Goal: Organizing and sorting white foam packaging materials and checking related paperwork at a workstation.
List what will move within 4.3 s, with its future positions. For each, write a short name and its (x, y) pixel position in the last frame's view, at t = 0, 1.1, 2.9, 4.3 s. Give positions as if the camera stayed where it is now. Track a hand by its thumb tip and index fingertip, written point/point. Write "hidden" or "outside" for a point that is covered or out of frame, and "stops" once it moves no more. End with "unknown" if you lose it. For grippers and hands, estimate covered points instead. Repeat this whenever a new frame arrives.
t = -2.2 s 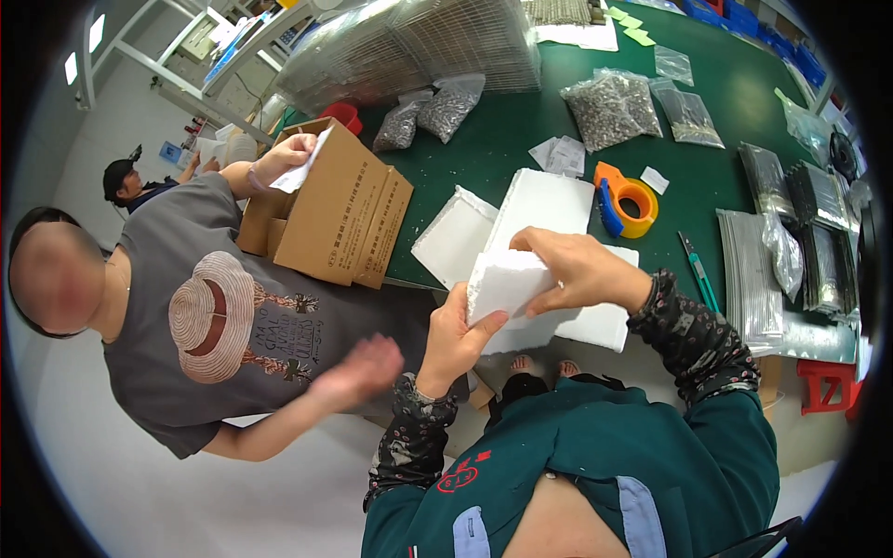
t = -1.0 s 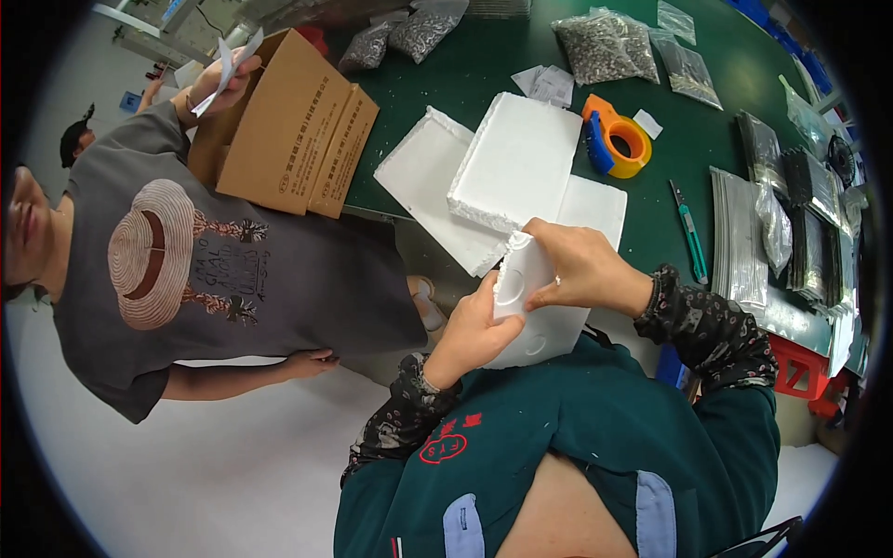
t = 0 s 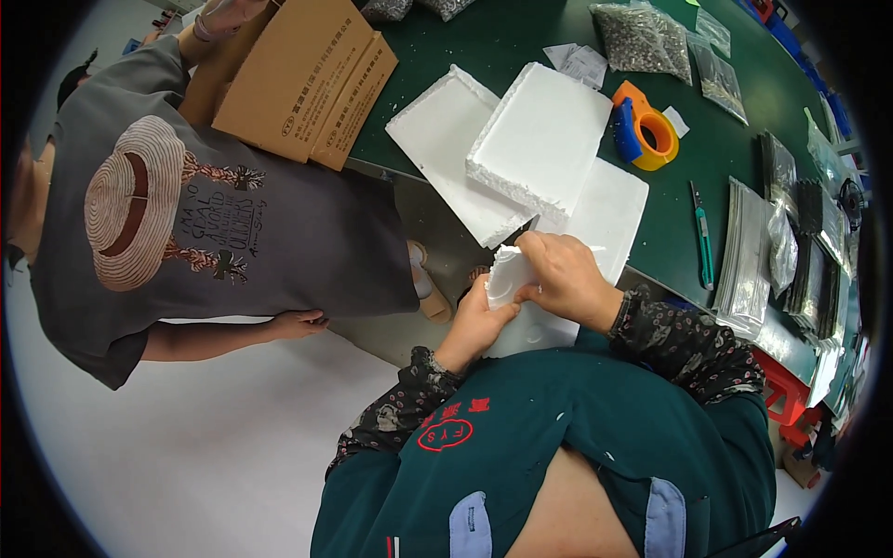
small stack of white foam pieces: (519, 293) (500, 259) (475, 257) (398, 255)
small bunch of printed paper slips: hidden hidden (422, 87) (471, 85)
left hand: (516, 304)/(508, 283) (482, 285)/(463, 241) (471, 283)/(441, 247) (329, 272)/(316, 269)
right hand: (524, 293)/(525, 252) (536, 323)/(520, 283) (567, 171)/(570, 175) (403, 102)/(399, 116)

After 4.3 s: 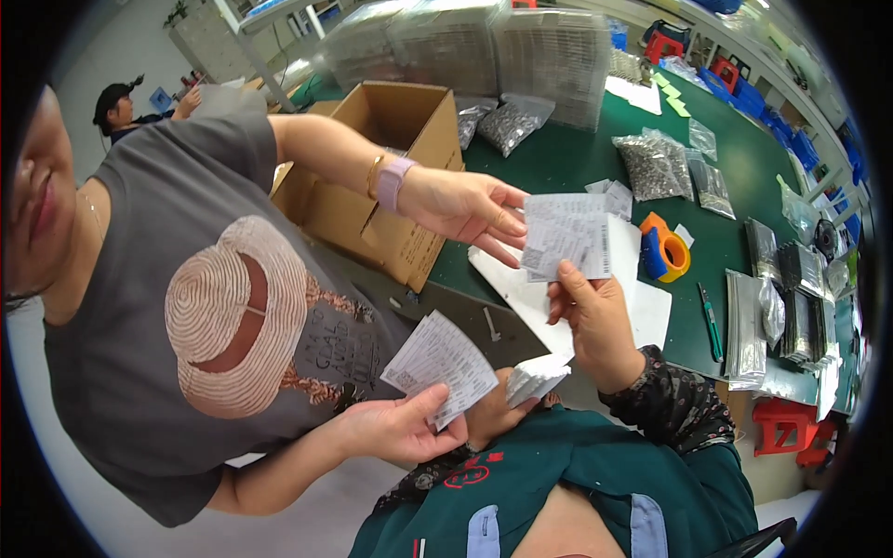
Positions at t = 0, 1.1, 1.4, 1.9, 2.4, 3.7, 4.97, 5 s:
small stack of white foam pieces: (537, 379) (515, 383) (509, 394) (511, 392) hidden (537, 371) (668, 366) (670, 364)
small bunch of printed paper slips: (567, 237) (521, 439) (498, 438) (507, 421) (496, 417) (636, 344) (752, 257) (753, 258)
fanned bunch of printed paper slips: (438, 367) (438, 367) (438, 367) (438, 367) (438, 367) (668, 293) (763, 245) (764, 246)
left hand: (462, 396)/(466, 395) (447, 374)/(472, 383) (453, 377)/(475, 377) (462, 358)/(487, 367) (466, 347)/(497, 367) (541, 382)/(520, 355) (670, 389)/(659, 363) (671, 387)/(661, 362)
right hand: (567, 265)/(553, 272) (526, 436)/(514, 429) (520, 437)/(507, 431) (526, 427)/(517, 415) (521, 422)/(523, 411) (692, 378)/(697, 343) (767, 264)/(763, 264) (768, 264)/(764, 264)

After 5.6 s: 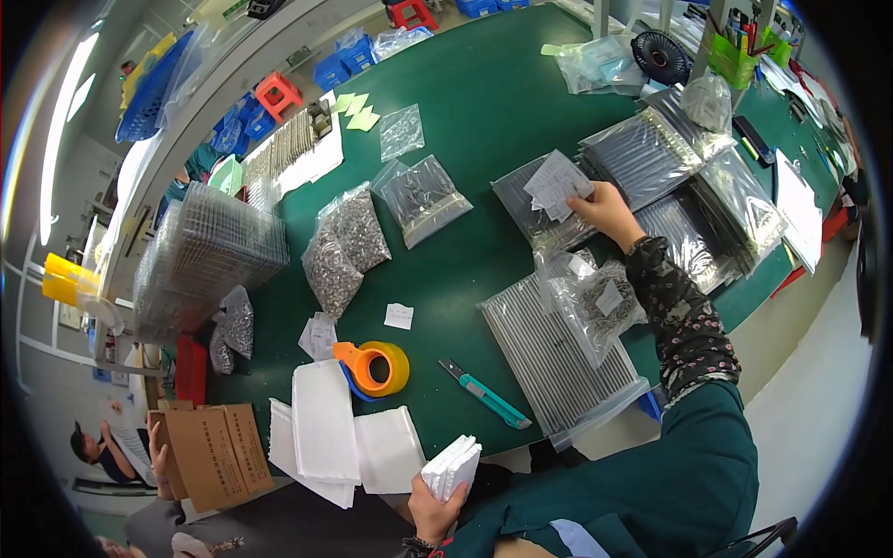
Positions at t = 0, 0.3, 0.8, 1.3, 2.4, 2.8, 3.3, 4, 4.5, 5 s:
small stack of white foam pieces: (452, 467) (440, 464) (401, 477) (383, 497) outside outside outside outside (247, 557) (208, 541)
small bunch of printed paper slips: (562, 190) (580, 186) (522, 405) (462, 438) (289, 500) (261, 499) (247, 536) (201, 510) (201, 505) (205, 510)
fanned bunch of printed paper slips: (548, 181) (553, 189) (456, 341) (386, 391) outside outside outside outside (236, 538) (201, 507)
left hand: (464, 485)/(429, 472) (453, 482)/(418, 469) (357, 489)/(398, 395) (341, 519)/(372, 425) outside outside outside outside outside/(235, 545) (200, 548)/(200, 520)
right hand: (569, 202)/(572, 199) (584, 213)/(580, 203) (530, 409)/(518, 396) (474, 449)/(445, 432) (302, 516)/(299, 503) (274, 512)/(275, 507) (256, 541)/(260, 542) (207, 517)/(211, 516) stops

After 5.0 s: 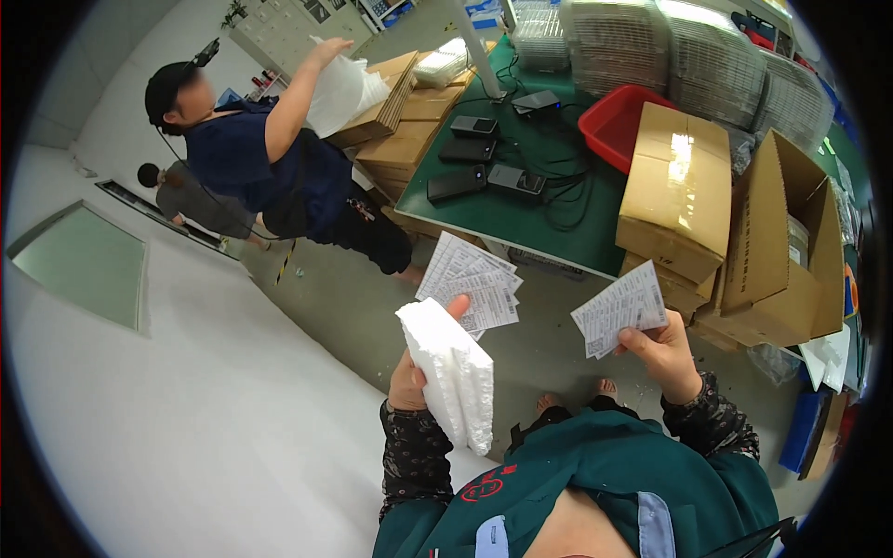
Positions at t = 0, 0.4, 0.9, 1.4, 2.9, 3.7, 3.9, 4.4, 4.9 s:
small stack of white foam pieces: (449, 372) (510, 354) (544, 335) (558, 332) hidden hidden hidden hidden hidden
small bunch of printed paper slips: (619, 310) (657, 286) (679, 291) (687, 300) hidden hidden hidden hidden hidden
fanned bunch of printed paper slips: (470, 283) (512, 250) (507, 236) (531, 224) hidden hidden hidden hidden hidden
left hand: (410, 379)/(454, 305) (488, 367)/(492, 281) (536, 361)/(489, 264) (556, 361)/(520, 264) unknown
right hand: (621, 335)/(612, 325) (663, 312)/(654, 307) (690, 315)/(680, 309) (698, 325)/(688, 320) unknown

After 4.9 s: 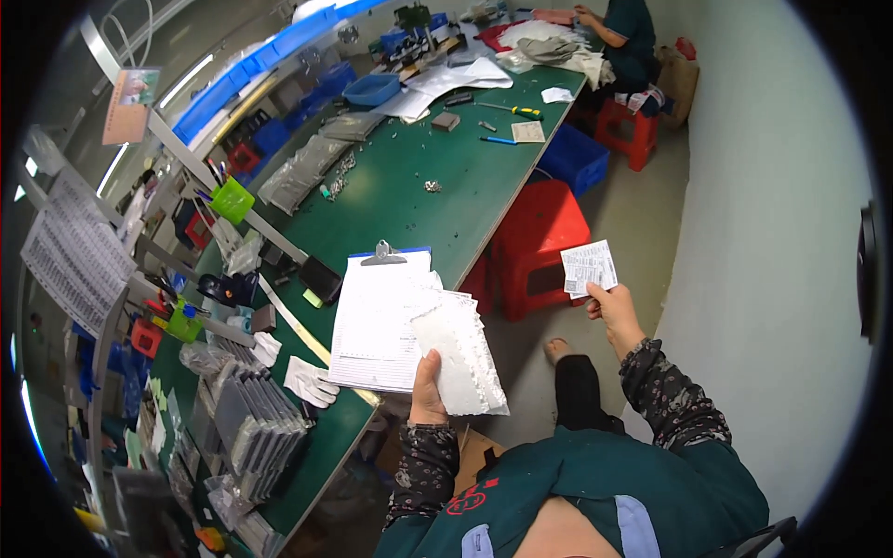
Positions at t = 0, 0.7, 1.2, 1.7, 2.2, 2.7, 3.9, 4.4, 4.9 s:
small stack of white foam pieces: (459, 357) (475, 238) (461, 238) (402, 302) (426, 479) (442, 488) (415, 497) (339, 505) (307, 448)
small bunch of printed paper slips: (589, 268) (505, 192) (507, 189) (504, 176) (504, 176) (504, 176) hidden hidden hidden
fanned bunch of printed paper slips: (433, 299) (458, 241) (472, 209) (458, 216) (458, 216) (458, 216) (458, 216) hidden hidden
left hand: (435, 352)/(444, 333) (454, 228)/(469, 231) (435, 230)/(451, 231) (369, 304)/(379, 299) (402, 503)/(401, 489) (426, 505)/(420, 493) (412, 515)/(405, 505) (332, 513)/(327, 512) (374, 526)/(365, 526)
right hand: (589, 283)/(586, 289) (512, 198)/(517, 203) (521, 194)/(529, 192) (532, 172)/(504, 184) (518, 365)/(486, 380) (476, 405)/(465, 402) (402, 427)/(396, 419) (347, 511)/(332, 495) (318, 454)/(302, 435)

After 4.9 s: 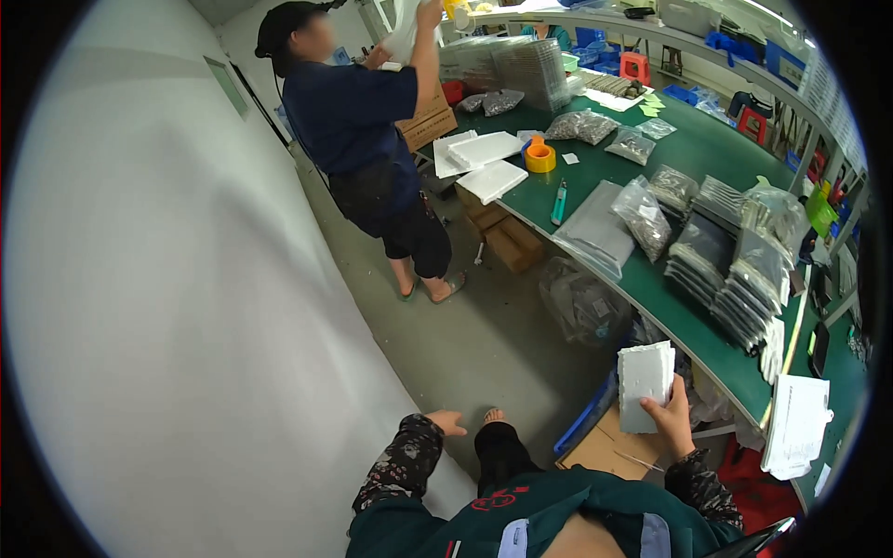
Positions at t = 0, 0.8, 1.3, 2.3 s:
small stack of white foam pieces: (646, 386) (433, 264) (534, 241) (435, 123)
left hand: (464, 433)/(459, 416) (449, 318)/(453, 312) (408, 384)/(413, 389) (358, 313)/(354, 315)
right hand: (643, 404)/(661, 377) (446, 263)/(438, 269) (542, 238)/(529, 243) (436, 120)/(444, 123)

